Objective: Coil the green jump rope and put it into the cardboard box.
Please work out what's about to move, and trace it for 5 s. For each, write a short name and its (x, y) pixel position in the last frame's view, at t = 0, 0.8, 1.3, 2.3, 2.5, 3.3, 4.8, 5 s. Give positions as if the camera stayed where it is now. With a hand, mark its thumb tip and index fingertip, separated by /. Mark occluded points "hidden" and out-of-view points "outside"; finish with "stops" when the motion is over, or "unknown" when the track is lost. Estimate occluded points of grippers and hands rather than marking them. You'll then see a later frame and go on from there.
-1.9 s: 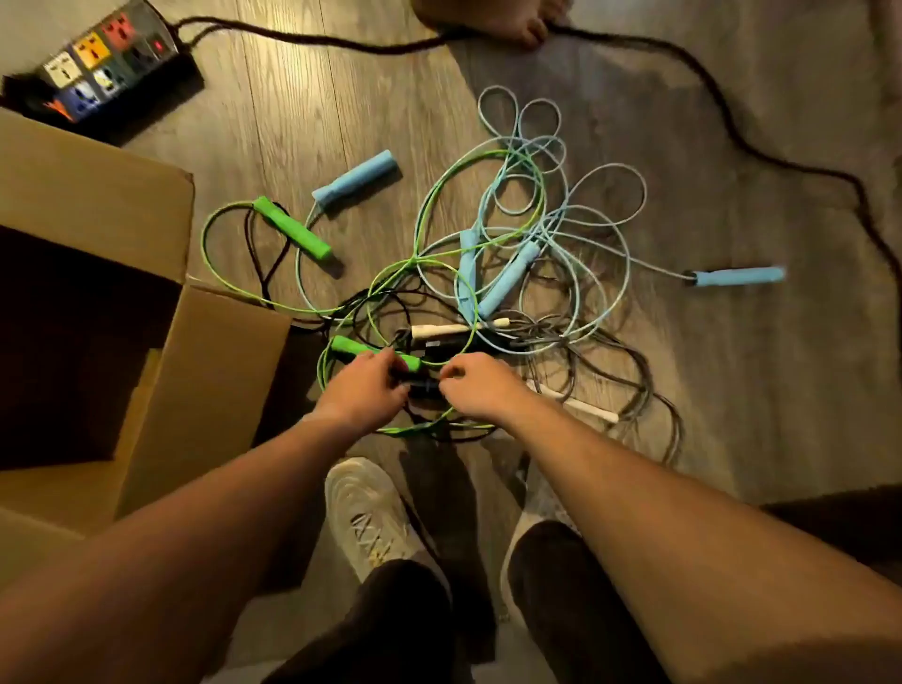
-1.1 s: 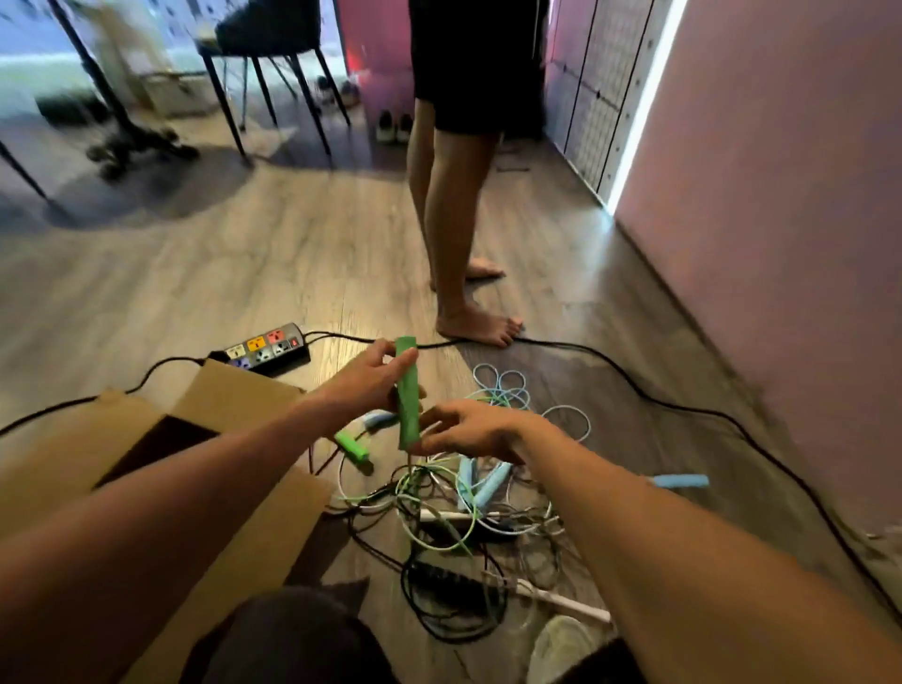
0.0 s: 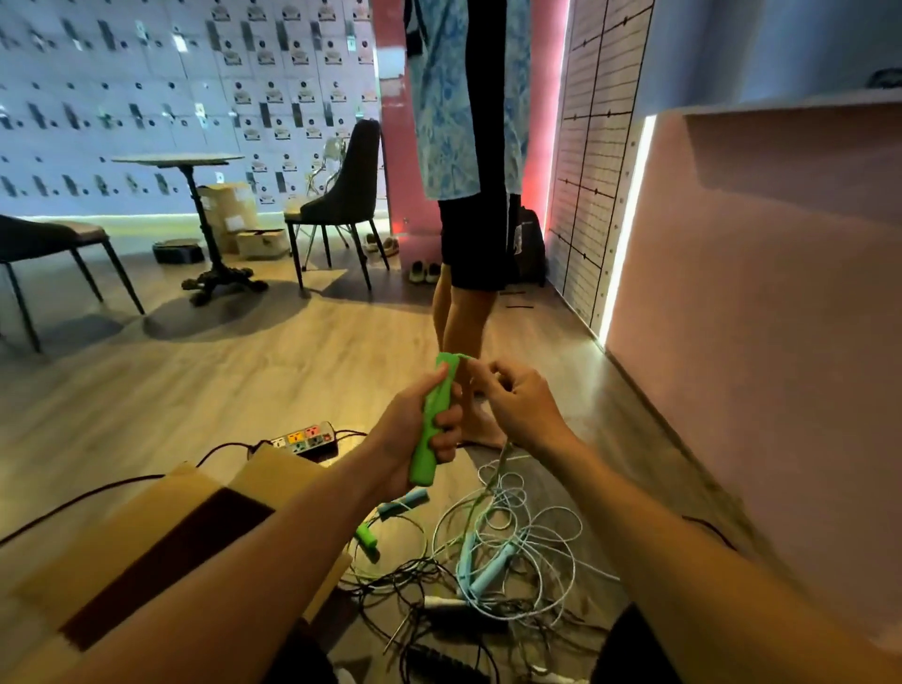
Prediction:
green jump rope: (435, 420) (413, 353) (378, 367) (393, 430) (373, 420) (377, 413) (361, 392) (329, 419)
left hand: (446, 371)/(457, 398) (395, 329)/(406, 334) (371, 334)/(368, 331) (385, 358)/(406, 396) (360, 354)/(385, 382) (338, 370)/(374, 366) (310, 371)/(335, 370) (307, 388)/(318, 390)
right hand: (470, 365)/(474, 391) (432, 384)/(440, 397) (425, 429)/(424, 433) (495, 436)/(477, 401) (518, 435)/(526, 400) (473, 436)/(474, 449) (462, 439)/(479, 465) (463, 451)/(478, 475)

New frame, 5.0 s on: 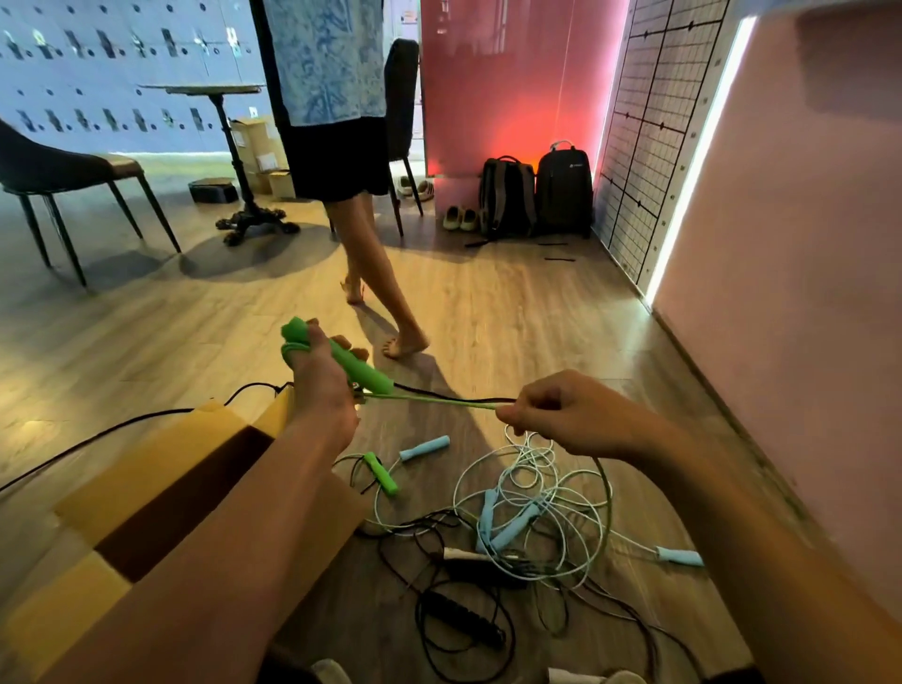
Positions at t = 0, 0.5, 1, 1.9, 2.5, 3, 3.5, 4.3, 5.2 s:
green jump rope: (345, 361) (441, 443) (439, 343) (465, 422) (374, 322) (443, 359) (447, 385) (356, 345) (398, 459)
left hand: (323, 326)/(335, 328) (472, 371)/(488, 443) (397, 300)/(436, 299) (489, 352)/(503, 417) (318, 299)/(361, 291) (452, 338)/(461, 385) (454, 308)/(468, 358) (307, 325)/(333, 324) (437, 389)/(432, 459)
right hand: (497, 407)/(513, 436) (547, 323)/(536, 329) (496, 379)/(495, 403) (521, 355)/(561, 379) (476, 421)/(513, 456) (500, 375)/(524, 384) (514, 369)/(520, 367) (534, 379)/(561, 407) (628, 293)/(623, 338)

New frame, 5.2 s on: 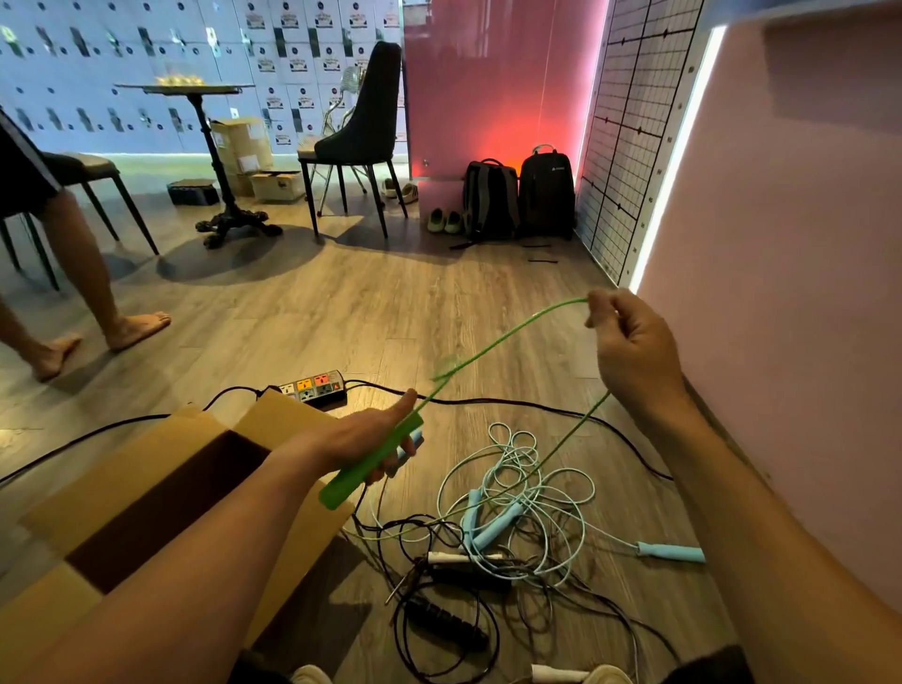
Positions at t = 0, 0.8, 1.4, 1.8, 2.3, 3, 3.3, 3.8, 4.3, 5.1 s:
green jump rope: (375, 458) (416, 412) (428, 397) (395, 455) (421, 397) (386, 384) (446, 436) (383, 332) (430, 341) (352, 320)
left hand: (415, 388)/(411, 458) (459, 375)/(430, 400) (468, 400)/(444, 417) (469, 419)/(435, 450) (443, 331)/(438, 381) (396, 346)/(414, 373) (467, 371)/(488, 441) (329, 301)/(371, 300) (439, 318)/(459, 358) (290, 289)/(338, 289)
right hand: (599, 290)/(595, 335) (484, 368)/(465, 390) (461, 386)/(453, 396) (574, 325)/(551, 336) (609, 325)/(584, 345) (523, 324)/(511, 350) (548, 314)/(527, 334) (457, 399)/(477, 436) (483, 357)/(486, 366) (479, 401)/(525, 445)

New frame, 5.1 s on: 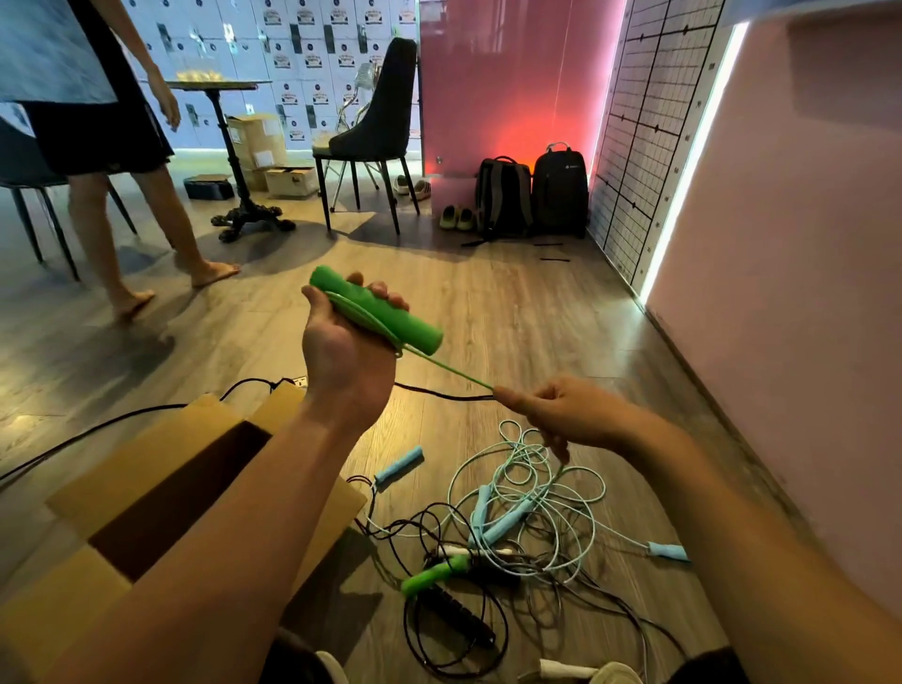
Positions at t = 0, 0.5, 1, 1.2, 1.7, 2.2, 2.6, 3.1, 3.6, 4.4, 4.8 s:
green jump rope: (375, 312) (419, 377) (449, 363) (414, 319) (415, 372) (467, 393) (414, 341) (415, 347) (439, 358) (325, 419) (288, 504)
left hand: (315, 281)/(362, 280) (428, 344)/(444, 385) (438, 301)/(466, 330) (364, 285)/(410, 287) (419, 336)/(438, 374) (493, 324)/(486, 382) (395, 282)/(395, 308) (399, 289)/(397, 316) (447, 319)/(447, 348) (314, 406)/(316, 421) (275, 488)/(281, 508)
right hand: (497, 394)/(543, 439) (547, 324)/(538, 345) (517, 345)/(536, 390) (472, 394)/(500, 436) (531, 338)/(551, 377) (532, 319)/(537, 357) (490, 367)/(474, 365) (480, 372)/(459, 357) (473, 325)/(445, 358) (332, 402)/(321, 401) (279, 481)/(286, 486)

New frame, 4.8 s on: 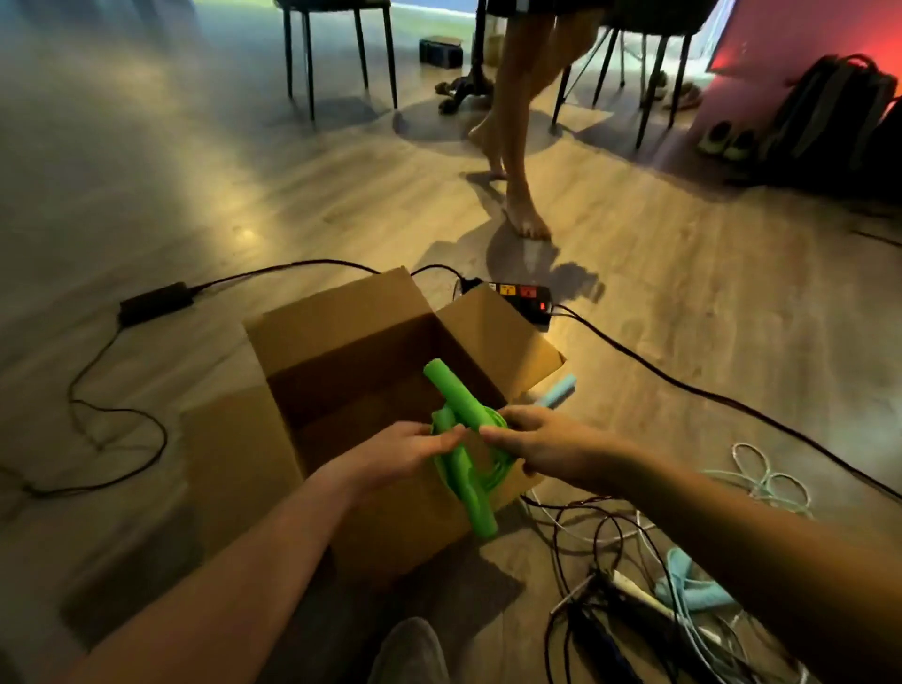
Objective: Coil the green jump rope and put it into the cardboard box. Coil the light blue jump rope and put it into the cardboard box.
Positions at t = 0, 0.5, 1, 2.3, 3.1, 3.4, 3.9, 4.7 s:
green jump rope: (468, 446) (440, 530) (363, 504) (356, 525) (368, 523) (368, 523) hidden hidden
light blue jump rope: (686, 564) (686, 564) (686, 564) (686, 564) (686, 564) (711, 570) outside outside
left hand: (472, 433)/(460, 449) (439, 496)/(439, 513) (365, 476)/(344, 467) (422, 487)/(412, 479) (658, 638)/(681, 601) (705, 662)/(723, 621) outside unknown
right hand: (481, 426)/(480, 431) (449, 500)/(444, 501) (374, 479)/(378, 493) (463, 453)/(456, 446) (699, 666)/(703, 664) (749, 633)/(755, 640) unknown

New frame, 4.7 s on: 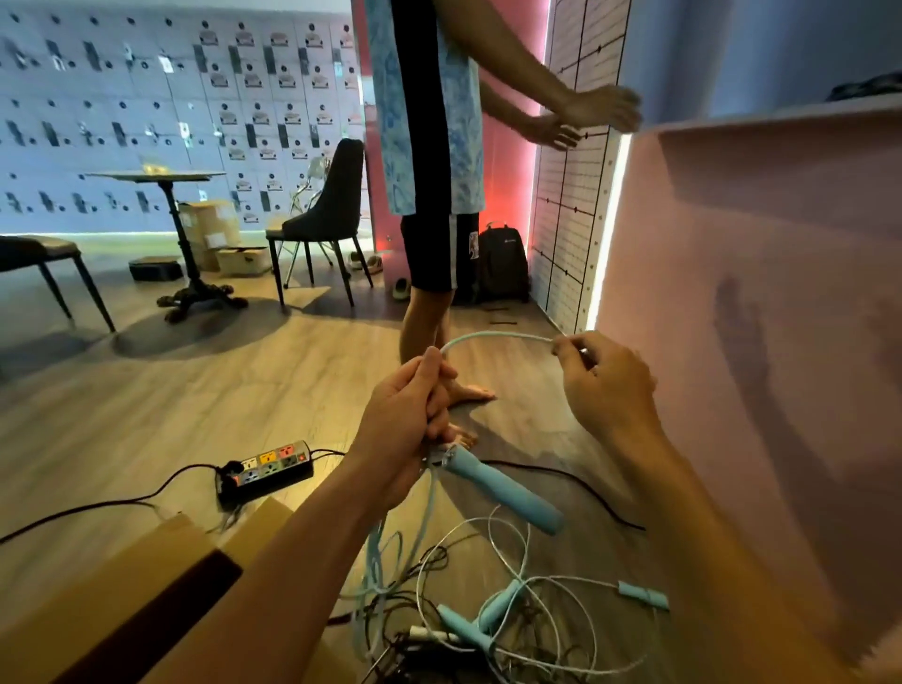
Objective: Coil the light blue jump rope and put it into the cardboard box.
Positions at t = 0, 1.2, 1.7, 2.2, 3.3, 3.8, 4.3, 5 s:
light blue jump rope: (472, 472) (417, 473) (422, 452) (435, 468) (396, 488) (434, 411) (429, 411) (378, 524)
left hand: (433, 352)/(454, 377) (417, 378)/(445, 400) (426, 430)/(439, 451) (431, 414)/(440, 444) (423, 401)/(420, 423) (396, 407)/(401, 416) (371, 419)/(390, 429) (429, 427)/(422, 440)
right hand: (559, 335)/(547, 342) (427, 422)/(417, 425) (571, 373)/(562, 389) (520, 416)/(518, 434) (470, 410)/(485, 411) (521, 389)/(501, 390) (605, 392)/(588, 431) (433, 453)/(426, 435)

